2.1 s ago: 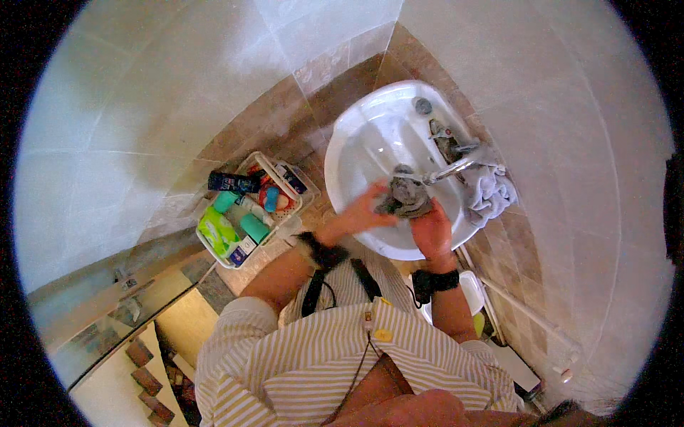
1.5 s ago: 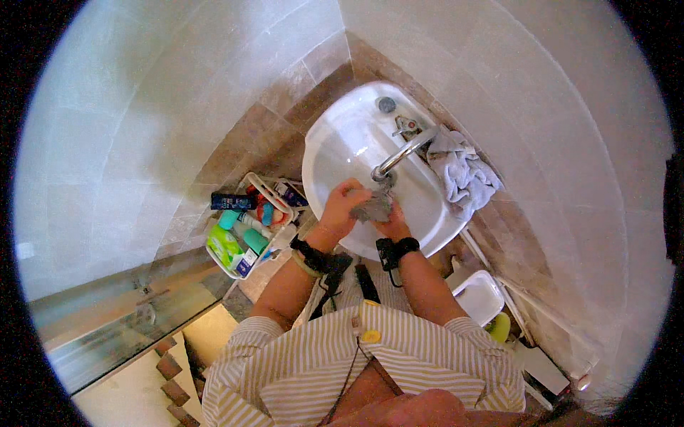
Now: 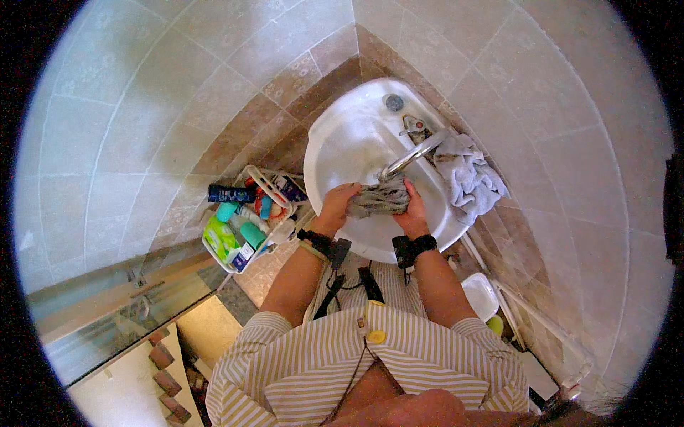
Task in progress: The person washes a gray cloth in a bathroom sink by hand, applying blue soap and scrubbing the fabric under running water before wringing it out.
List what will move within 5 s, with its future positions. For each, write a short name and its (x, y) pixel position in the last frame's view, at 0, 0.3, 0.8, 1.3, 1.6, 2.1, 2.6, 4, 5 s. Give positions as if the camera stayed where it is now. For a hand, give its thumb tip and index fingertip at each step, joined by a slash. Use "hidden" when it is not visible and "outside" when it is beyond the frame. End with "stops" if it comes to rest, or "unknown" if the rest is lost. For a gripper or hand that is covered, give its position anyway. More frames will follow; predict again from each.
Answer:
small dark gray wet cloth: (381, 199) (378, 188) (373, 183) (381, 191) (399, 188) (395, 191) (392, 195) (375, 192) (387, 181)
left hand: (362, 193)/(365, 185) (380, 196)/(378, 179) (380, 183)/(382, 180) (379, 178)/(369, 167) (390, 180)/(379, 161) (396, 186)/(399, 179) (383, 187)/(385, 187) (378, 175)/(376, 178) (394, 193)/(388, 170)
right hand: (407, 183)/(399, 178) (384, 190)/(384, 180) (384, 201)/(384, 181) (381, 188)/(368, 180) (386, 187)/(373, 180) (400, 182)/(387, 176) (408, 186)/(390, 185) (373, 187)/(379, 178) (399, 176)/(383, 174)

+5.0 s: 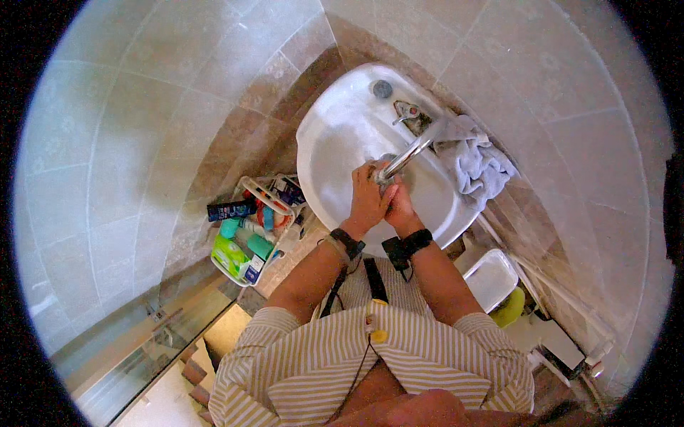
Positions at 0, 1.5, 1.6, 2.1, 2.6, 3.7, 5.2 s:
small dark gray wet cloth: (385, 174) (385, 186) (386, 185) (386, 186) (387, 204) (383, 198) (371, 188)
left hand: (395, 186)/(384, 163) (374, 193)/(371, 175) (376, 187)/(374, 167) (380, 177)/(376, 168) (384, 167)/(379, 168) (369, 175)/(374, 174) (359, 158)/(354, 163)
right hand: (397, 167)/(380, 167) (396, 199)/(397, 180) (398, 202)/(398, 184) (403, 176)/(397, 170) (390, 174)/(378, 175) (397, 176)/(385, 176) (391, 187)/(385, 178)

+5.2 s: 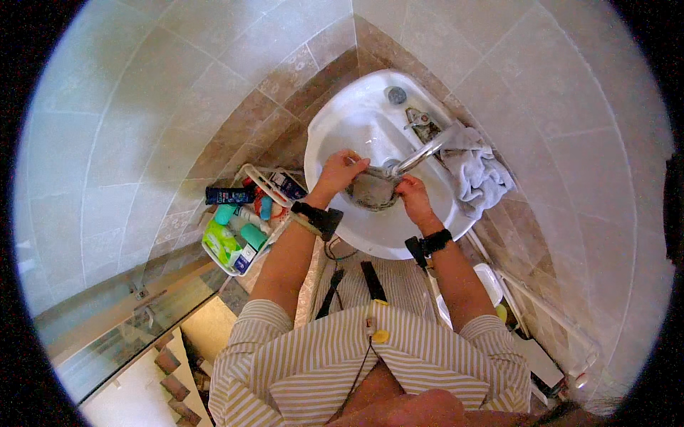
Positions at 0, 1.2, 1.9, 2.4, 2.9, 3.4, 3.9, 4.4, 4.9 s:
small dark gray wet cloth: (373, 189) (413, 190) (379, 195) (382, 192) (385, 188) (358, 203) (371, 181) (389, 163) (381, 186)
left hand: (365, 159)/(359, 163) (395, 182)/(392, 162) (387, 168)/(379, 173) (380, 157)/(373, 165) (366, 188)/(362, 183) (376, 163)/(369, 166) (376, 159)/(373, 151) (376, 158)/(384, 155) (386, 187)/(377, 179)
right hand: (392, 190)/(387, 181) (434, 217)/(438, 194) (382, 171)/(377, 171) (395, 173)/(385, 172) (407, 179)/(411, 163) (372, 179)/(369, 178) (397, 173)/(381, 165) (389, 175)/(370, 164) (391, 184)/(369, 181)

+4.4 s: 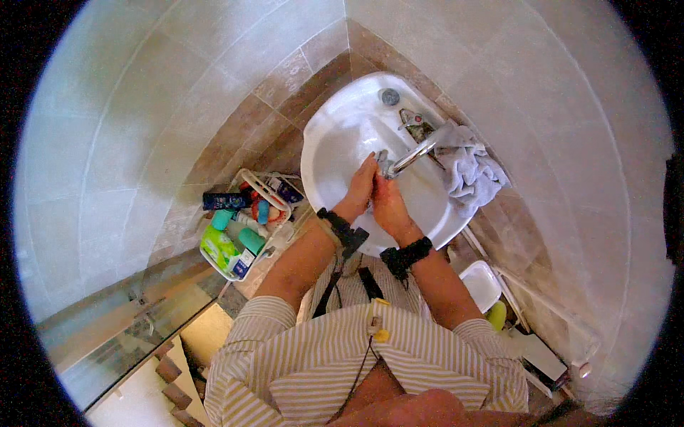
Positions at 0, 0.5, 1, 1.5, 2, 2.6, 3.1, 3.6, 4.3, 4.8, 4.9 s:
small dark gray wet cloth: (383, 163) (376, 186) (372, 186) (378, 191) (384, 197) (378, 183) (379, 177) (371, 187) (381, 183) (382, 198) (368, 200)
left hand: (370, 159)/(377, 156) (381, 188)/(371, 180) (379, 177)/(372, 160) (391, 185)/(388, 169) (376, 169)/(390, 172) (364, 166)/(362, 169) (381, 182)/(374, 167) (360, 163)/(365, 167) (360, 174)/(356, 167) (377, 169)/(381, 164) (375, 166)/(379, 162)
right hand: (383, 175)/(364, 165) (385, 185)/(363, 183) (379, 180)/(362, 177) (400, 180)/(381, 174) (377, 207)/(393, 187) (405, 170)/(393, 167) (392, 166)/(379, 165) (384, 176)/(381, 172) (414, 179)/(409, 169) (386, 182)/(371, 179) (380, 187)/(367, 183)

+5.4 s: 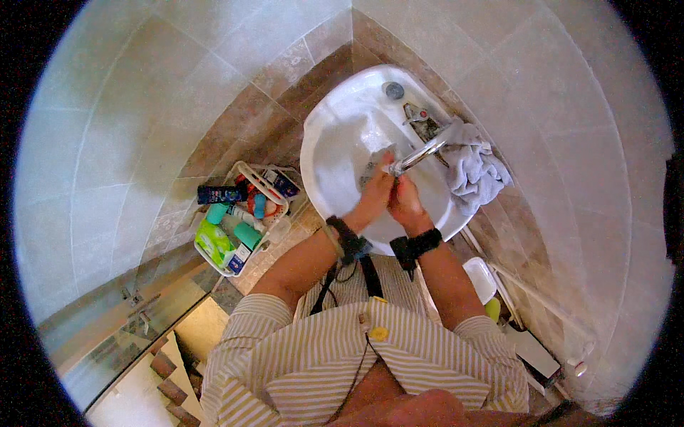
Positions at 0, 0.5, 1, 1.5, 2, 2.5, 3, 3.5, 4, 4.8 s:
small dark gray wet cloth: (374, 169) (372, 178) (373, 173) (379, 179) (377, 180) (377, 194) (383, 201) (388, 200) (381, 206) (375, 196)
left hand: (394, 169)/(386, 153) (375, 158)/(376, 155) (371, 172)/(367, 149) (379, 179)/(374, 165) (379, 201)/(380, 188) (369, 170)/(380, 170) (363, 167)/(358, 160) (384, 169)/(381, 164) (379, 162)/(380, 160) (360, 154)/(364, 154)
right hand: (400, 165)/(382, 162) (413, 164)/(407, 158) (389, 168)/(374, 163) (385, 166)/(380, 161) (389, 193)/(388, 180) (381, 210)/(382, 183) (393, 187)/(382, 187) (400, 182)/(386, 183) (387, 176)/(376, 172) (387, 185)/(381, 180)

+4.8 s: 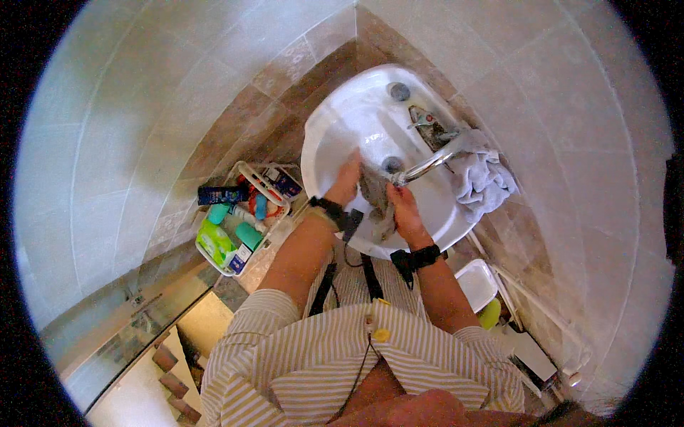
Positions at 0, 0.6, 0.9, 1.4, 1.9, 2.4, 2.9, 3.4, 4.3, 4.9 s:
small dark gray wet cloth: (377, 200) (382, 192) (371, 203) (384, 223) (388, 197) (389, 200) (379, 211) (382, 208) (379, 217) (384, 186)
left hand: (362, 156)/(366, 156) (375, 164)/(387, 165) (380, 166)/(388, 171) (391, 171)/(387, 166) (367, 169)/(379, 173) (375, 169)/(383, 172) (388, 175)/(388, 167) (390, 182)/(385, 162) (386, 183)/(384, 177) (353, 176)/(354, 151)
right hand: (389, 188)/(383, 183) (396, 186)/(388, 179) (385, 190)/(376, 181) (396, 184)/(380, 182) (405, 188)/(391, 176) (405, 202)/(397, 178) (400, 181)/(384, 176) (399, 172)/(383, 168) (393, 175)/(386, 171) (405, 209)/(403, 196)

